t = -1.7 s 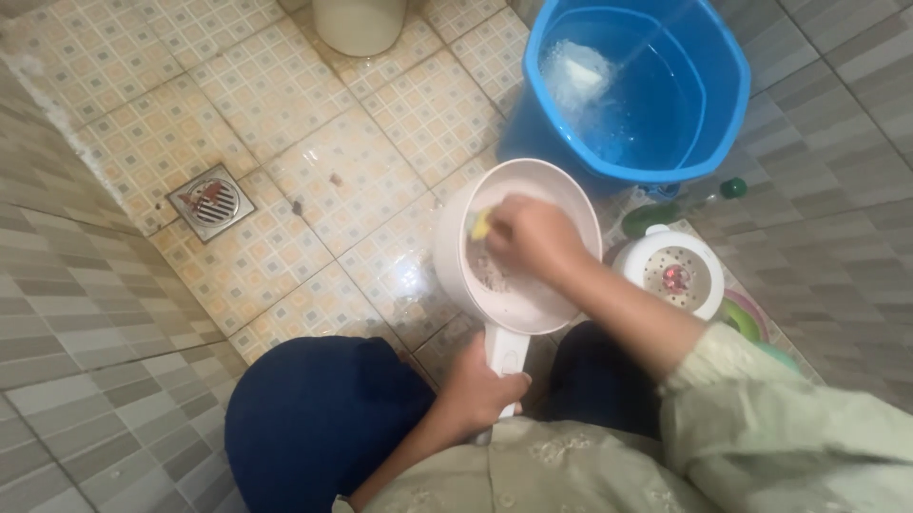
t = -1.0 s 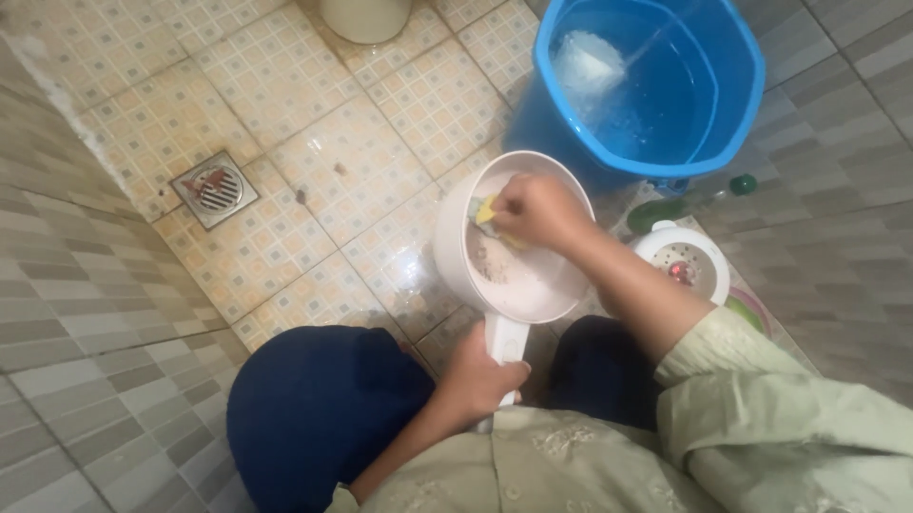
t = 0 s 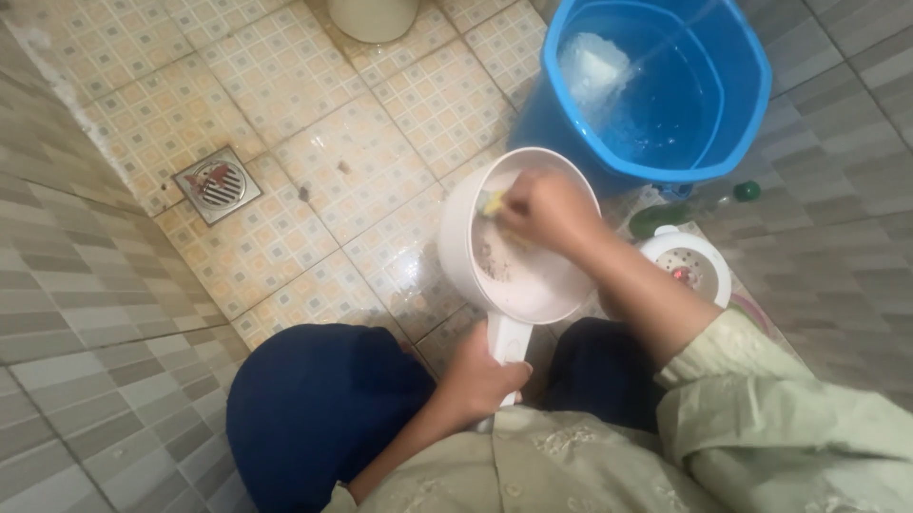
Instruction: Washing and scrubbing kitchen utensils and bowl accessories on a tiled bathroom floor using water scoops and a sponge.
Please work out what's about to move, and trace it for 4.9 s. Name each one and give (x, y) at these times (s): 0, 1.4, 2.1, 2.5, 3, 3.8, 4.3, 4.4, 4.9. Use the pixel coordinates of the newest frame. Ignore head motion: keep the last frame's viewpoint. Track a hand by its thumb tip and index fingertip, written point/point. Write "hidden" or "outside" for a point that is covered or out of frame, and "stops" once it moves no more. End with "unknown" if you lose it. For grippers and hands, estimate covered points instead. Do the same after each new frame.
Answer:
pale pink pot with long handle: (519, 238) (510, 222) (511, 223) (508, 222) (513, 226) (502, 221) (495, 219) (496, 217) (518, 228)
worn yellow sponge: (492, 204) (474, 201) (477, 196) (469, 213) (467, 219) (453, 230) (452, 232) (454, 228) (486, 195)
left hand: (524, 366)/(515, 339) (516, 356)/(504, 324) (517, 356)/(504, 329) (516, 359)/(503, 330) (518, 360)/(506, 331) (515, 355)/(503, 325) (512, 351)/(499, 325) (511, 349)/(498, 322) (521, 360)/(510, 329)
right hand: (502, 220)/(515, 215) (484, 223)/(492, 220) (490, 216)/(497, 208) (481, 237)/(493, 233) (483, 230)/(487, 226) (470, 247)/(481, 245) (467, 250)/(477, 249) (467, 242)/(476, 242) (485, 220)/(495, 219)

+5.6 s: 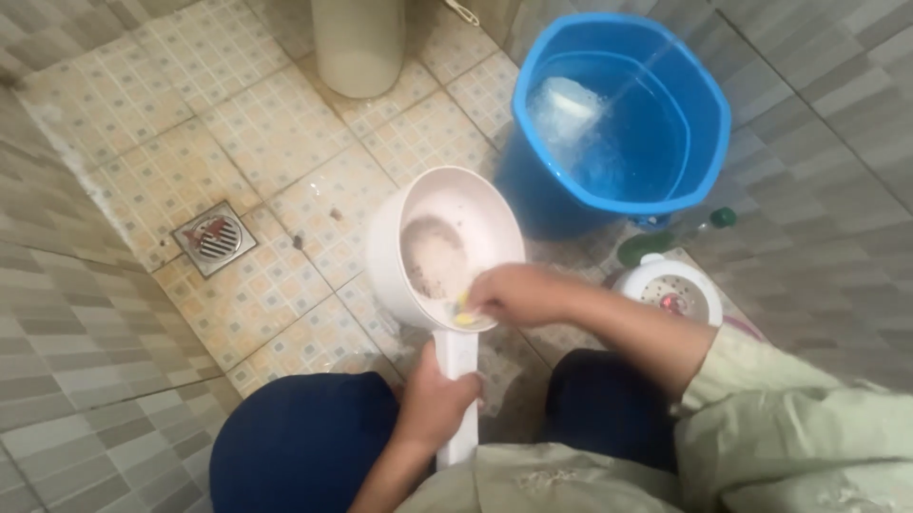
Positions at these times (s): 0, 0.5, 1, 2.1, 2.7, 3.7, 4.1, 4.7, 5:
pale pink pot with long handle: (445, 251) (439, 253) (457, 267) (401, 225) (384, 241) (436, 255) (425, 252) (432, 253) (429, 240)
worn yellow sponge: (465, 309) (457, 218) hidden (426, 294) (438, 282) (403, 204) (466, 296) (473, 298) (467, 246)
left hand: (479, 381)/(468, 352) (475, 379)/(459, 352) (493, 377)/(477, 349) (420, 334)/(438, 331) (443, 333)/(451, 330) (449, 351)/(469, 342) (454, 350)/(470, 337) (460, 353)/(478, 343) (466, 346)/(479, 338)
right hand: (477, 310)/(467, 308) (488, 248)/(474, 237) (411, 256)/(415, 259) (429, 273)/(434, 283) (446, 289)/(442, 298) (441, 239)/(440, 217) (458, 248)/(461, 241) (472, 252)/(470, 229) (484, 255)/(485, 255)

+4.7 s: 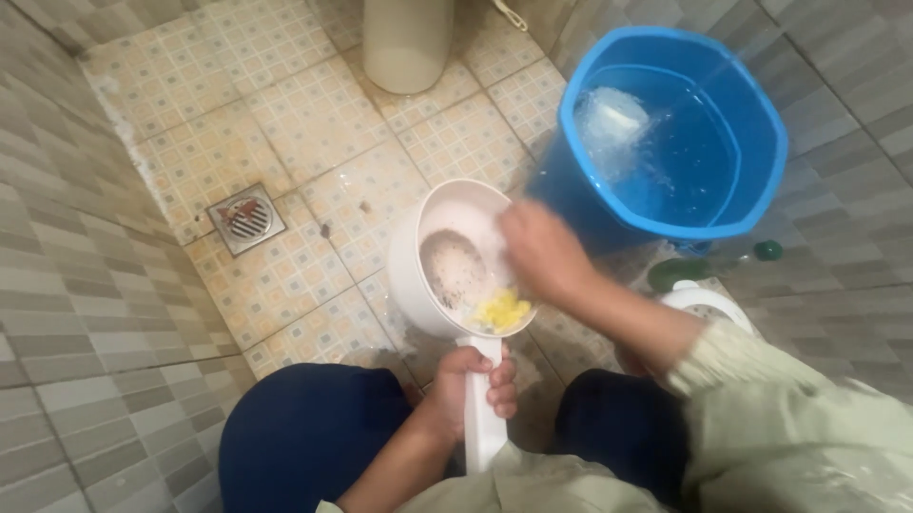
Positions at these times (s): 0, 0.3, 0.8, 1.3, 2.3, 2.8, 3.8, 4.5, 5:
pale pink pot with long handle: (465, 261) (463, 248) (457, 253) (454, 252) (476, 253) (474, 240) (505, 258) (509, 264) (511, 267)
worn yellow sponge: (501, 309) (498, 257) hidden hidden hidden (491, 297) (464, 207) (453, 225) (493, 212)
left hand: (483, 361)/(501, 354) (489, 355)/(503, 349) (486, 338)/(495, 344) (496, 345)/(500, 359) (492, 359)/(500, 365) (461, 343)/(480, 345) (478, 371)/(518, 363) (477, 377)/(516, 370) (481, 377)/(515, 372)
right hand: (503, 264)/(504, 241) (515, 268)/(515, 268) (504, 323)/(466, 306) (480, 300)/(452, 291) (472, 162)/(454, 179) (480, 322)/(519, 332) (522, 247)/(496, 210) (524, 238)/(476, 219) (548, 237)/(522, 212)

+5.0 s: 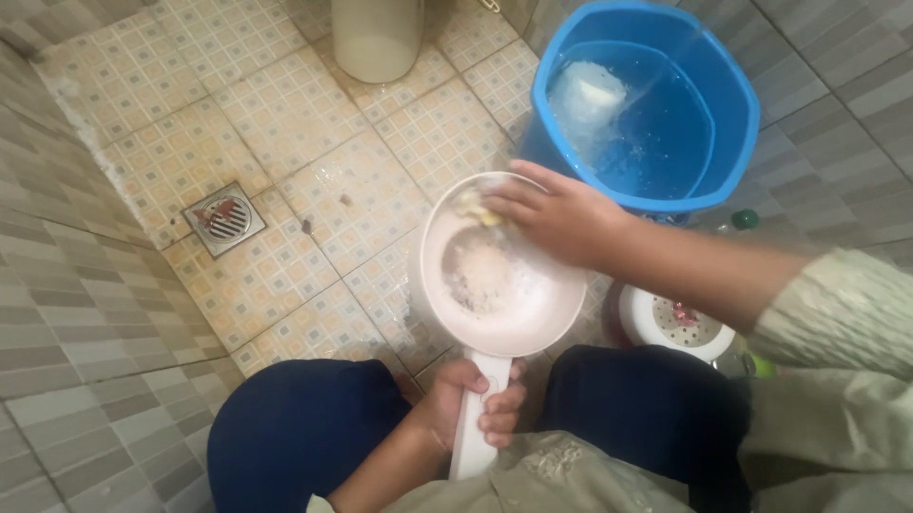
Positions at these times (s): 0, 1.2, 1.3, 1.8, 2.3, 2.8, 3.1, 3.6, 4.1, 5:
pale pink pot with long handle: (499, 266) (475, 254) (472, 248) (476, 250) (494, 262) (485, 257) (501, 264) (501, 267) (504, 266) (510, 262)
worn yellow sponge: (478, 211) (515, 289) (502, 300) (446, 169) (457, 205) (508, 304) (502, 280) (493, 238) (462, 278) (465, 274)
left hand: (477, 381)/(512, 373) (475, 371)/(503, 357) (476, 368)/(510, 352) (492, 365)/(514, 350) (495, 383)/(520, 377) (479, 386)/(504, 376) (477, 389)/(515, 375) (494, 402)/(525, 382) (501, 404)/(524, 391) (502, 402)/(531, 385)
right hand: (536, 232)/(507, 208) (534, 314)/(528, 297) (516, 343)/(503, 311) (434, 232)/(440, 223) (467, 184)/(447, 197) (520, 302)/(545, 316) (504, 233)/(481, 218) (506, 276)/(503, 268) (486, 283)/(476, 270) (482, 295)/(475, 280)

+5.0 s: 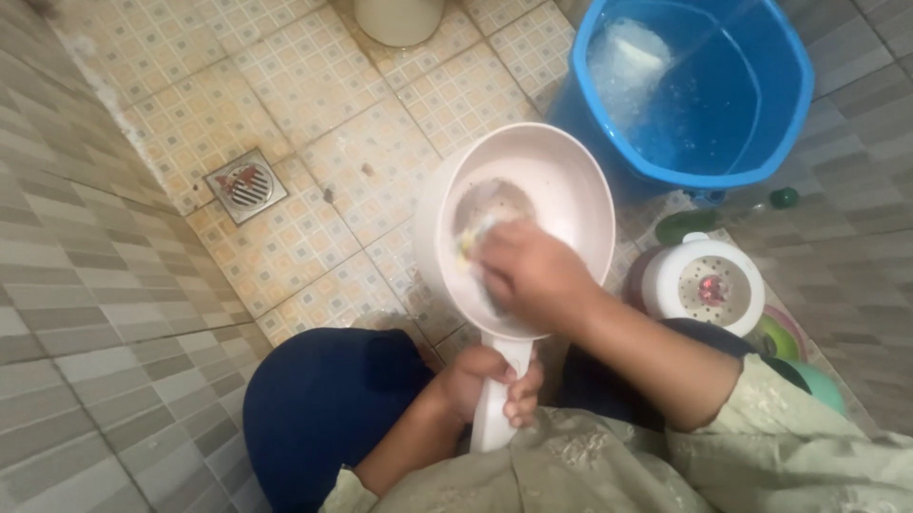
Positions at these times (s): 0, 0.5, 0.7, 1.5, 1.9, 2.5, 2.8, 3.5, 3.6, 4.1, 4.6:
worn yellow sponge: (471, 245) (474, 240) (475, 250) (471, 251) (494, 225) (472, 238) (502, 191) (469, 273) (491, 284) (482, 248) (479, 258)
right hand: (487, 267)/(481, 251) (490, 272)/(484, 258) (492, 277)/(495, 268) (483, 266)/(488, 262) (497, 236)/(504, 224) (479, 262)/(487, 256) (497, 227)/(506, 222) (490, 281)/(497, 275) (505, 290)/(513, 289) (490, 261)/(486, 247) (490, 266)/(483, 254)

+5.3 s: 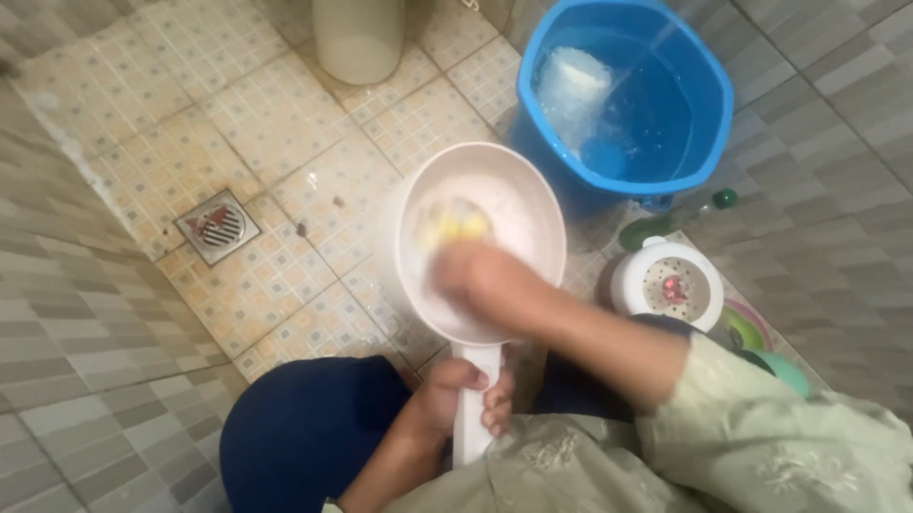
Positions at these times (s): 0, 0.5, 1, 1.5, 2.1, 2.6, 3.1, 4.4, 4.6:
pale pink pot with long handle: (475, 245) (476, 247) (473, 247) (442, 230) (411, 242) (282, 164) (287, 160) (366, 184) (366, 203)
worn yellow sponge: (454, 228) (473, 229) (481, 216) (488, 204) (477, 226) (469, 243) (479, 248) stops
white plastic water scoop: (576, 80) (576, 80) (576, 80) (576, 80) (576, 80) (576, 80) (576, 80) (601, 126) (621, 123)
left hand: (478, 382)/(508, 366) (471, 374)/(503, 354) (475, 374)/(503, 354) (465, 353)/(480, 353) (474, 330)/(479, 339) (342, 263)/(333, 271) (342, 250)/(342, 253) (413, 251)/(414, 250) (404, 240)/(409, 242)
right hand: (467, 281)/(451, 274) (478, 247)/(464, 243) (489, 238)/(491, 233) (505, 249)/(496, 233) (405, 190)/(391, 205) (485, 267)/(470, 247) (591, 142)/(603, 152) (591, 162)/(602, 173) (631, 152)/(633, 162)

